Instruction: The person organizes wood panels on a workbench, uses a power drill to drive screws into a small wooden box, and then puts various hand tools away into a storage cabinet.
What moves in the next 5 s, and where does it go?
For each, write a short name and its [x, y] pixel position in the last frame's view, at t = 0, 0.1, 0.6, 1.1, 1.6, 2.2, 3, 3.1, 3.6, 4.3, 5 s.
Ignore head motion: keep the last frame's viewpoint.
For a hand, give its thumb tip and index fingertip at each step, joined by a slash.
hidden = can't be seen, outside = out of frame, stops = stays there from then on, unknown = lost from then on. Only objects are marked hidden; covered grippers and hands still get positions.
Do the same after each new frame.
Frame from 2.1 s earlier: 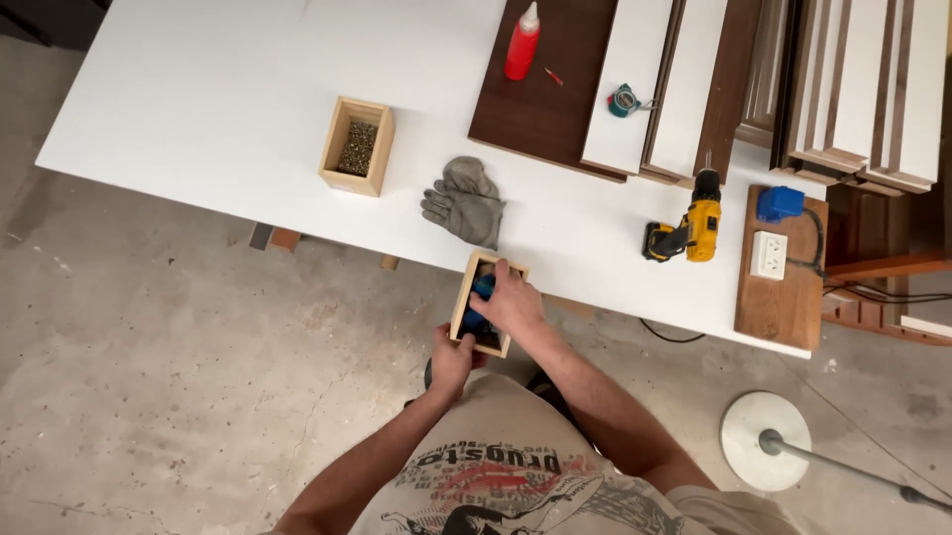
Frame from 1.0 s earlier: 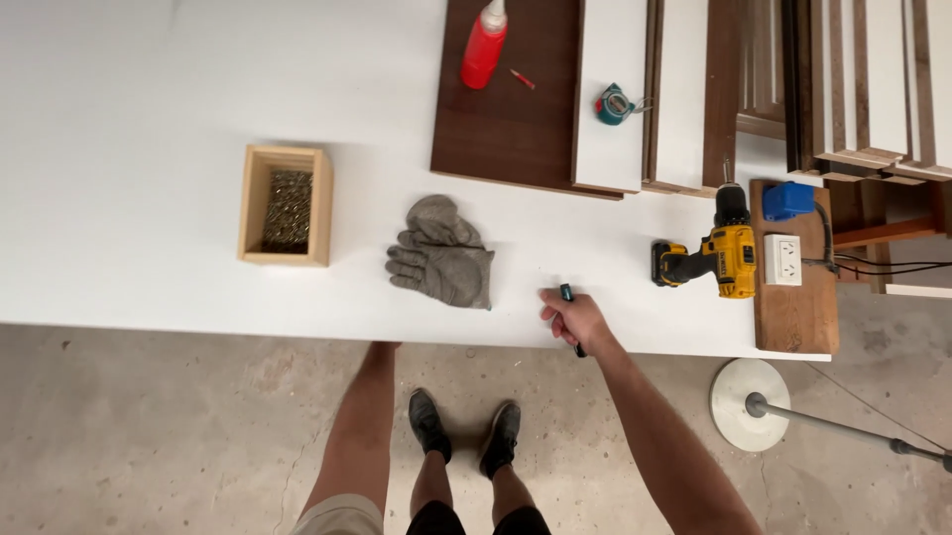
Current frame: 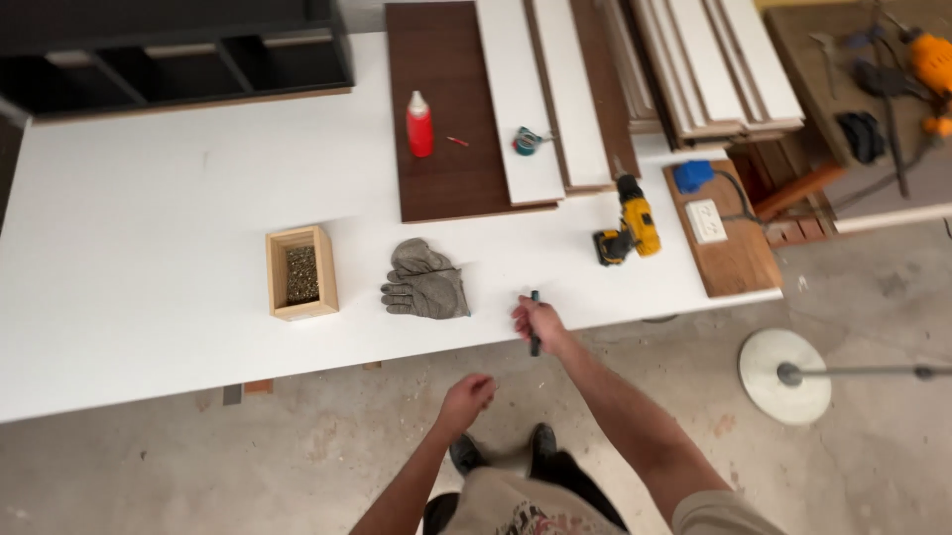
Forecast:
teal and black utility knife: [534, 322] [518, 345] [544, 346] [568, 317] [504, 261] [531, 136] [489, 306] [482, 328] [383, 325] [414, 280] [259, 306]
yellow and black cordless drill: [631, 226] [631, 226] [631, 226] [631, 213] [662, 206] [669, 206] [678, 217] [678, 217] [678, 217] [678, 217] hidden
teal tape measure: [525, 141] [525, 141] [525, 141] [525, 141] [525, 141] [530, 135] [502, 289] [494, 307] [402, 309] [427, 276] [370, 306]
left hand: [493, 383]/[493, 386] [506, 373]/[500, 368] [548, 348]/[549, 354] [581, 319]/[582, 334] [519, 259]/[506, 269] [536, 144]/[522, 125] [501, 288]/[494, 282] [491, 308]/[484, 302] [399, 308]/[398, 300] [443, 287]/[408, 254] [285, 293]/[290, 304]
right hand: [519, 297]/[513, 317] [511, 318]/[499, 336] [581, 331]/[574, 346] [642, 215]/[662, 190] [664, 211]/[685, 194] [666, 207]/[689, 187] [627, 181]/[627, 171] [567, 185]/[565, 184] [451, 136]/[452, 134] [420, 267]/[417, 257] [361, 289]/[360, 289]

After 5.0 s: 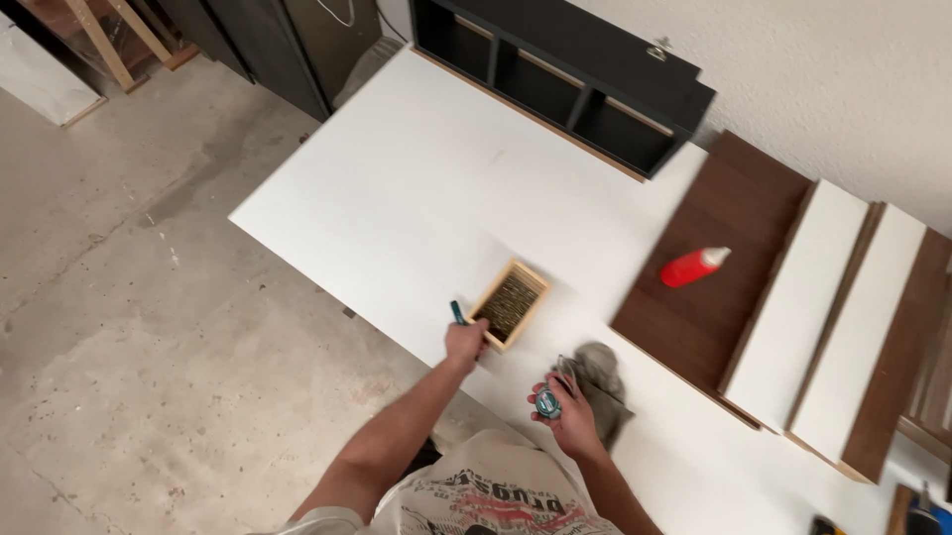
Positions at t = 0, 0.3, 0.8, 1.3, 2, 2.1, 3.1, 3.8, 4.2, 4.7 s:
teal and black utility knife: [460, 318] [362, 314] [126, 296] outside outside outside outside outside outside outside
teal tape measure: [547, 403] [478, 379] [306, 247] [195, 112] outside outside outside [190, 121] hidden hidden
wooden box of screws: [507, 305] [424, 307] [193, 261] [67, 148] outside outside outside outside outside outside
dark cabinet door with yellow tool roll: [275, 52] [275, 52] [275, 52] [275, 52] [275, 52] [275, 52] outside outside stops
left hand: [484, 324]/[482, 336] [388, 323]/[379, 329] [161, 290]/[156, 295] [37, 170]/[34, 176] outside outside outside outside outside outside
right hand: [550, 382]/[547, 378] [476, 361]/[477, 354] [301, 226]/[293, 228] [189, 95]/[181, 96] outside outside outside [195, 116]/[192, 122] [263, 172]/[288, 174] [250, 148]/[261, 139]

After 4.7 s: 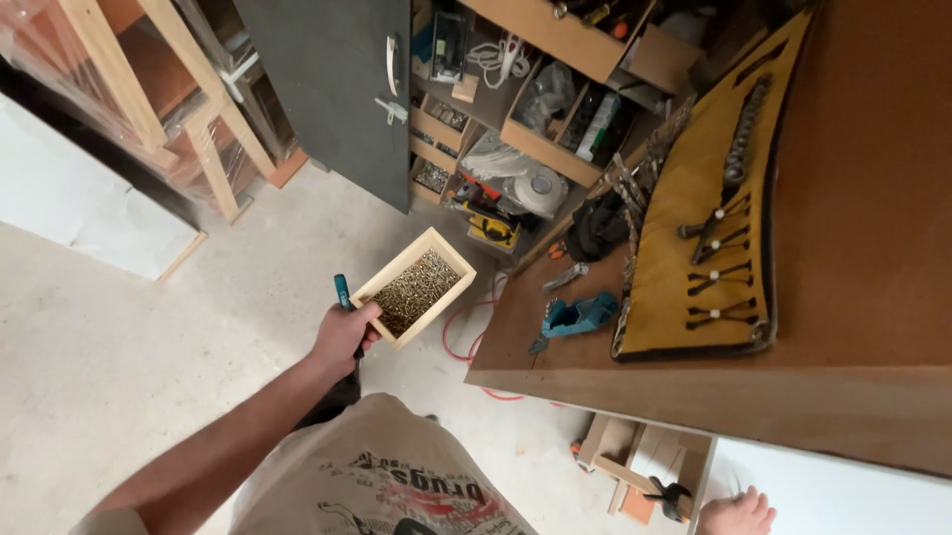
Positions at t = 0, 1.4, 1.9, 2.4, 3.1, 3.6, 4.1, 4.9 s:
teal and black utility knife: [345, 300] outside outside [467, 10] [385, 188] [405, 129] [446, 18] outside
teal tape measure: hidden hidden hidden [453, 381] [376, 247] [377, 200] [412, 100] outside
wooden box of screws: [414, 287] outside outside outside stops
dark cabinet door with silver latch: [335, 89] [335, 89] [335, 89] [335, 89] [335, 89] [335, 89] outside outside
left hand: [378, 313]/[378, 322] outside outside [481, 29]/[480, 42] [390, 162]/[415, 194] [396, 92]/[408, 102] [390, 88]/[386, 66] [195, 130]/[171, 90]

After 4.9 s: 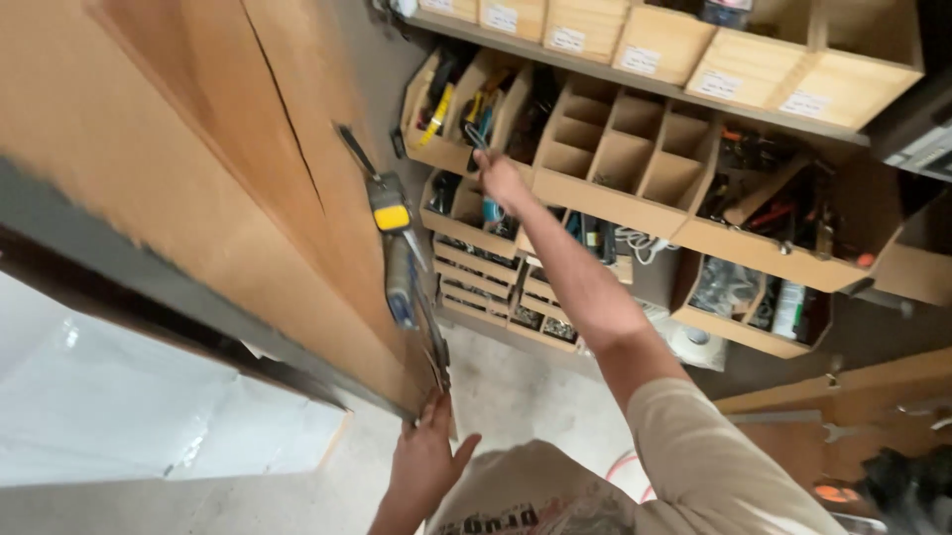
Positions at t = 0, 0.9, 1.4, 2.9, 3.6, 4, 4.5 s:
teal tape measure: [494, 214] [564, 393] outside outside outside hidden hidden
dark cabinet door with yellow tool roll: [840, 453] [840, 453] [840, 453] [840, 453] [840, 453] [827, 434] [696, 458]
dark cabinet door with silver latch: [223, 223] [299, 147] [503, 192] [483, 267] [483, 267] [483, 267] hidden
left hand: [478, 435]/[446, 394] [490, 439]/[477, 399] [588, 355]/[581, 334] outside outside outside outside
right hand: [477, 148]/[478, 160] [577, 328]/[560, 344] [727, 524]/outside outside outside outside outside

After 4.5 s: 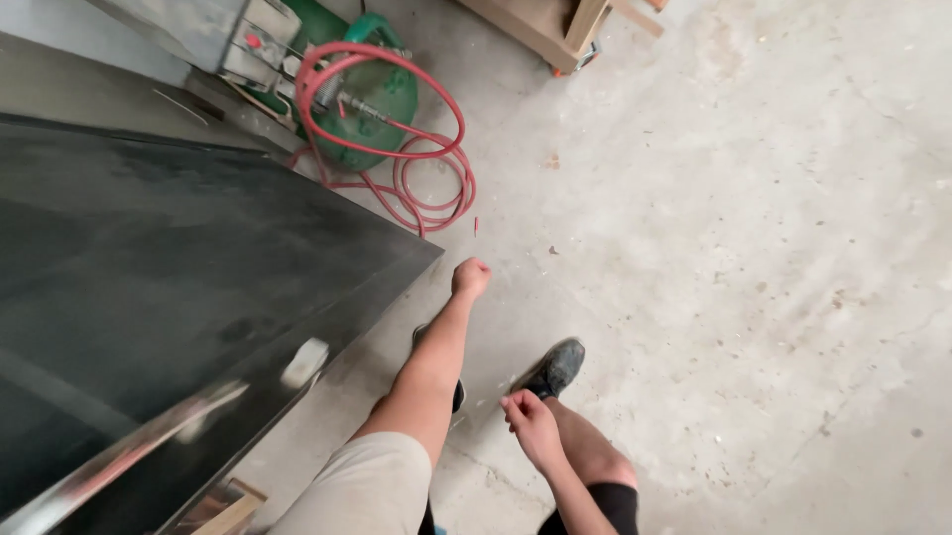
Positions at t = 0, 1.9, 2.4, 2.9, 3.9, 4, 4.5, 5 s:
short red pencil: [476, 226] outside outside outside hidden hidden hidden hidden
left hand: [485, 271]/[488, 271] outside unknown
right hand: [504, 398]/[511, 415] outside unknown

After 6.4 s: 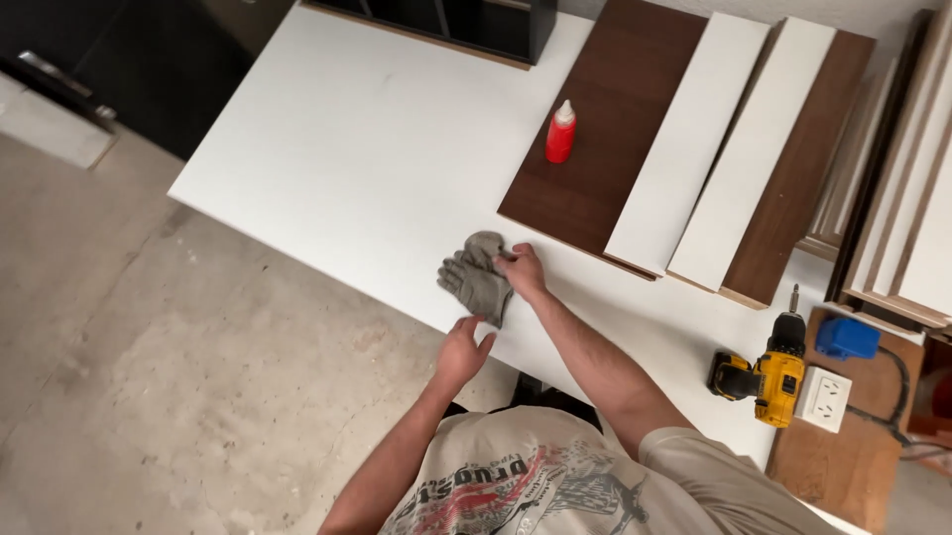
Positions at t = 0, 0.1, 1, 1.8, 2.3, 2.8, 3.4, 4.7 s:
gray work glove with blue cuff: [474, 288] [459, 283] [428, 251] [441, 267] [434, 301] [420, 229] [418, 255] [461, 222]
gray work glove with yellow cuff: [485, 250] [481, 253] [443, 233] [458, 252] [487, 265] [504, 267] [432, 248] [459, 260]
left hand: [493, 336]/[482, 320] [500, 317]/[477, 295] [431, 233]/[431, 236] [430, 250]/[428, 255] [449, 289]/[435, 287] [413, 211]/[417, 202] [423, 221]/[436, 218] [431, 214]/[449, 234]
right hand: [494, 256]/[514, 250] [475, 253]/[502, 255] [457, 243]/[456, 244] [465, 284]/[466, 270] [482, 266]/[480, 263] [527, 269]/[528, 255] [446, 261]/[440, 224] [458, 263]/[467, 246]

